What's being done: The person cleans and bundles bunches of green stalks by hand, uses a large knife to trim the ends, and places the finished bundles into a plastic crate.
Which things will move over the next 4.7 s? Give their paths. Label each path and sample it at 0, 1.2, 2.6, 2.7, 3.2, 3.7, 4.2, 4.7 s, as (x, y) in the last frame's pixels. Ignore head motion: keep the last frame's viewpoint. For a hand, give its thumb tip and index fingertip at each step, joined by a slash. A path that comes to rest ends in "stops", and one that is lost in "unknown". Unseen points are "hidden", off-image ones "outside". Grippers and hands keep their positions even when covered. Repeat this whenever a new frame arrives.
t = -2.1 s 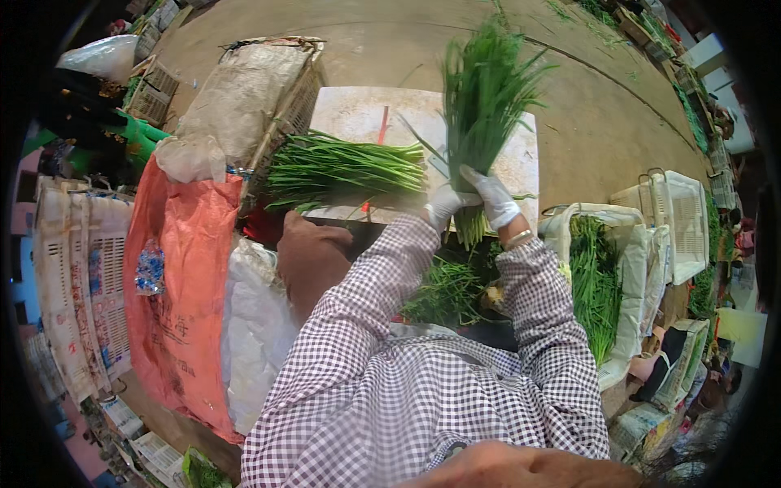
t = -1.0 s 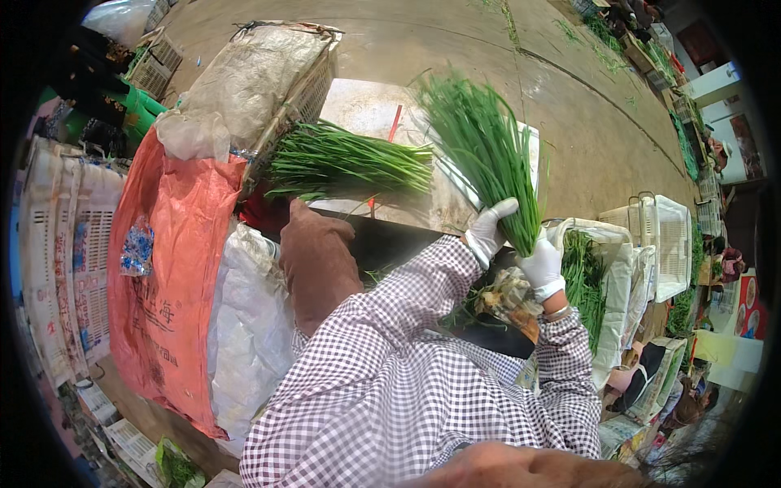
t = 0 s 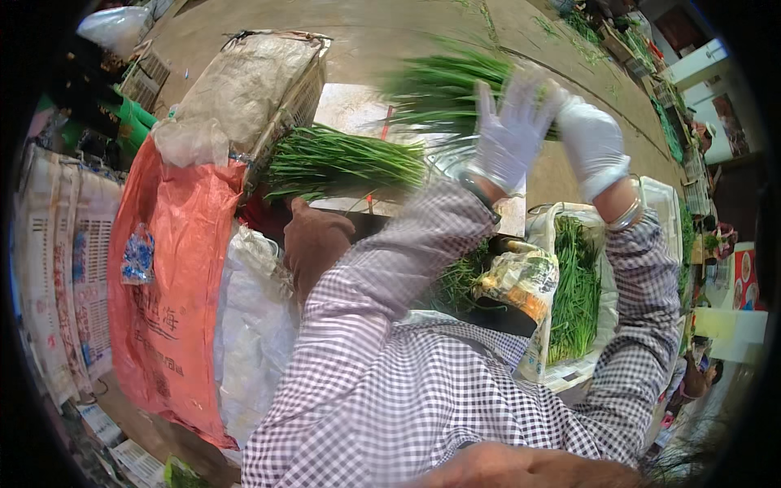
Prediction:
bunch of green stalks: (470, 95) (370, 150) (389, 221) (389, 220) (403, 218) (387, 216) (352, 94) (357, 160)
left hand: (532, 126)/(550, 87) (388, 150)/(392, 122) (389, 207)/(387, 160) (396, 210)/(396, 166) (358, 200)/(361, 171) (382, 206)/(365, 168) (364, 108)/(364, 84) (378, 173)/(389, 163)
right hand: (567, 106)/(567, 104) (415, 136)/(415, 119) (402, 198)/(406, 191) (402, 196)/(406, 188) (388, 216)/(394, 184) (375, 229)/(378, 194) (415, 183)/(423, 172) (413, 181)/(416, 176)

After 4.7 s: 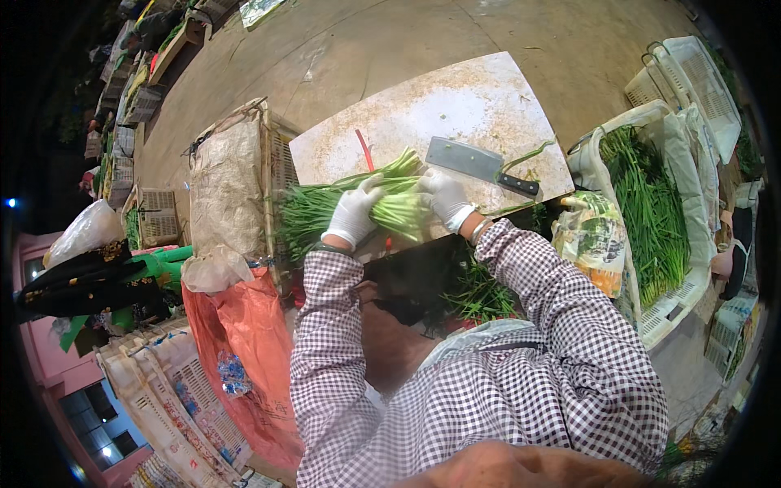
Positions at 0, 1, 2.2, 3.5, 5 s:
right hand: (419, 196)/(420, 190) (417, 190)/(418, 189) (455, 188)/(457, 190) (479, 192)/(479, 193) (419, 186)/(421, 186)

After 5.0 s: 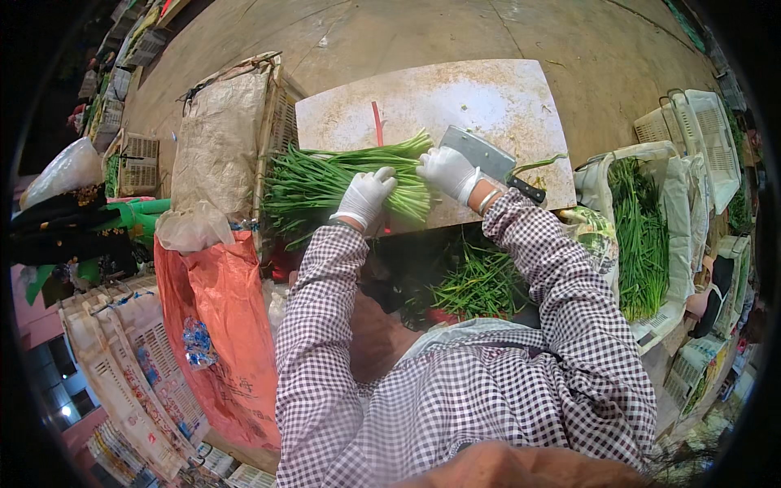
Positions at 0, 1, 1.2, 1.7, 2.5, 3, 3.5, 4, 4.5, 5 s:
left hand: (381, 194)/(392, 183) (376, 187)/(384, 166) (376, 187)/(384, 165) (376, 189)/(384, 165) (375, 188)/(383, 162) (389, 188)/(393, 148) (393, 206)/(388, 146) (391, 193)/(384, 146) (389, 200)/(381, 146) (384, 176)/(384, 157)
right hand: (428, 172)/(429, 172) (423, 150)/(416, 145) (420, 151)/(416, 147) (419, 152)/(419, 149) (533, 279)/(535, 276) (451, 176)/(450, 163) (415, 190)/(402, 159) (407, 160)/(399, 147) (405, 162)/(394, 149) (411, 164)/(403, 154)

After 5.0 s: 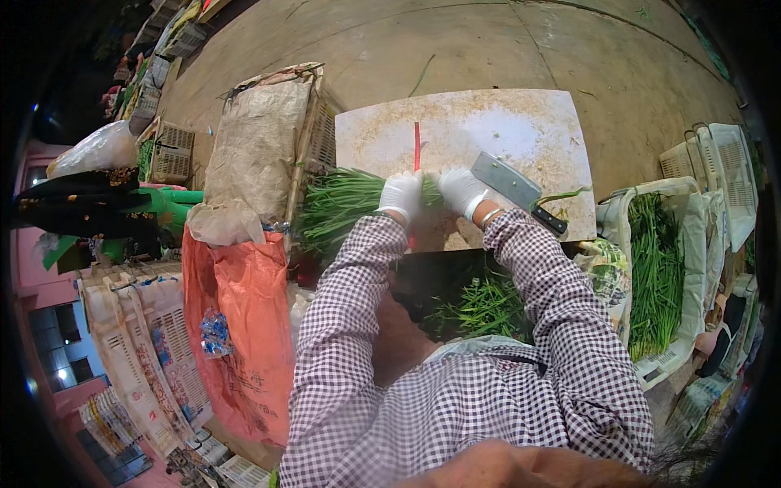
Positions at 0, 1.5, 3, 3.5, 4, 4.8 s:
left hand: (415, 195)/(417, 176) (424, 207)/(425, 188) (423, 219)/(425, 207) (423, 217)/(427, 201) (418, 212)/(423, 198) (413, 202)/(418, 167)
right hand: (443, 186)/(435, 175) (405, 167)/(407, 162) (408, 200)/(409, 195) (458, 147)/(458, 145) (507, 245)/(507, 222) (448, 207)/(433, 165)

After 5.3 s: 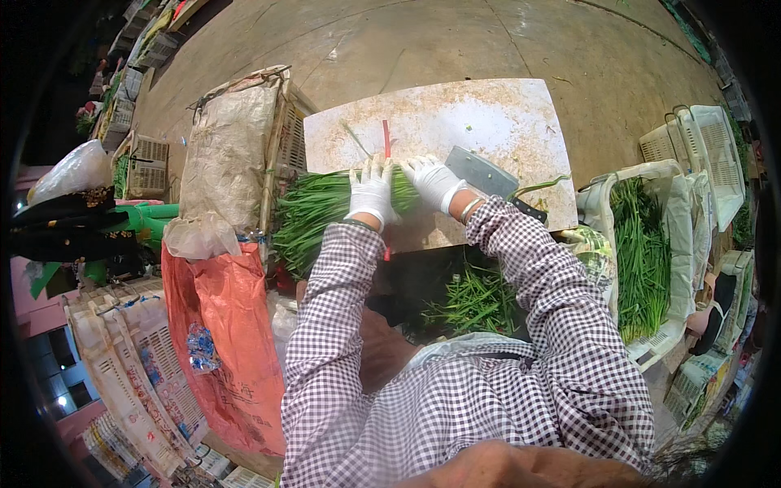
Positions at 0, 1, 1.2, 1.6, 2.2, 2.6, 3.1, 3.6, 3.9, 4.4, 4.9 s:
red tie strip: (387, 144) (387, 144) (387, 144) (387, 144) (387, 144) (387, 144) (388, 145) (377, 185) (390, 181) (385, 176) (379, 189)
left hand: (395, 216)/(388, 158) (395, 205)/(388, 175) (395, 206)/(389, 176) (398, 211)/(389, 167) (383, 210)/(378, 154) (394, 205)/(382, 153) (394, 201)/(383, 171) (395, 200)/(385, 164) (396, 206)/(386, 164) (396, 207)/(391, 166) (405, 202)/(390, 167)
right hand: (418, 181)/(404, 164) (438, 181)/(427, 151) (448, 167)/(447, 143) (428, 162)/(427, 146) (399, 176)/(389, 157) (395, 177)/(390, 166) (383, 135)/(389, 129) (401, 208)/(394, 201) (402, 250)/(401, 247) (394, 195)/(392, 191) (399, 182)/(396, 173)

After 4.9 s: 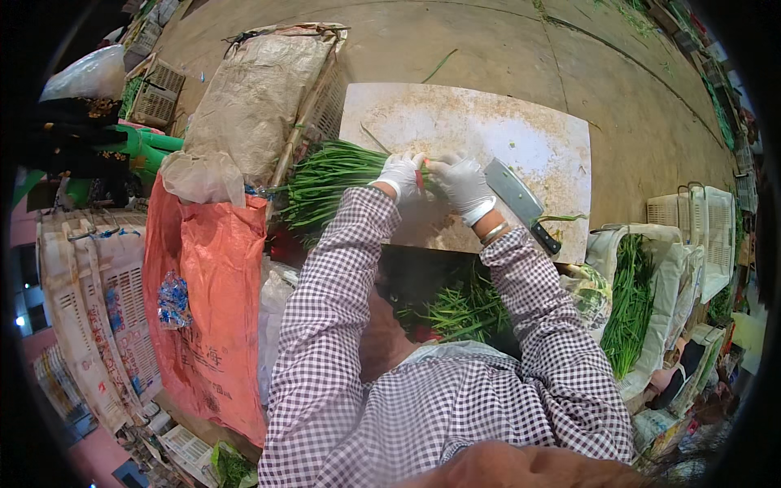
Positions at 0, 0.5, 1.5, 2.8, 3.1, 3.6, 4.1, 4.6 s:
red tie strip: (420, 177) (428, 172) (418, 154) hidden hidden (421, 175) hidden hidden
left hand: (428, 197)/(422, 158) (423, 191)/(422, 156) (427, 149)/(428, 143) (415, 179)/(412, 185) (425, 181)/(425, 180) (415, 171)/(412, 177) (421, 195)/(431, 156) (445, 197)/(437, 160)
right hand: (436, 176)/(436, 166) (433, 188)/(432, 180) (427, 174)/(430, 173) (422, 164)/(425, 165) (418, 163)/(422, 162) (437, 179)/(437, 177) (525, 228)/(532, 218) (523, 237)/(528, 227)

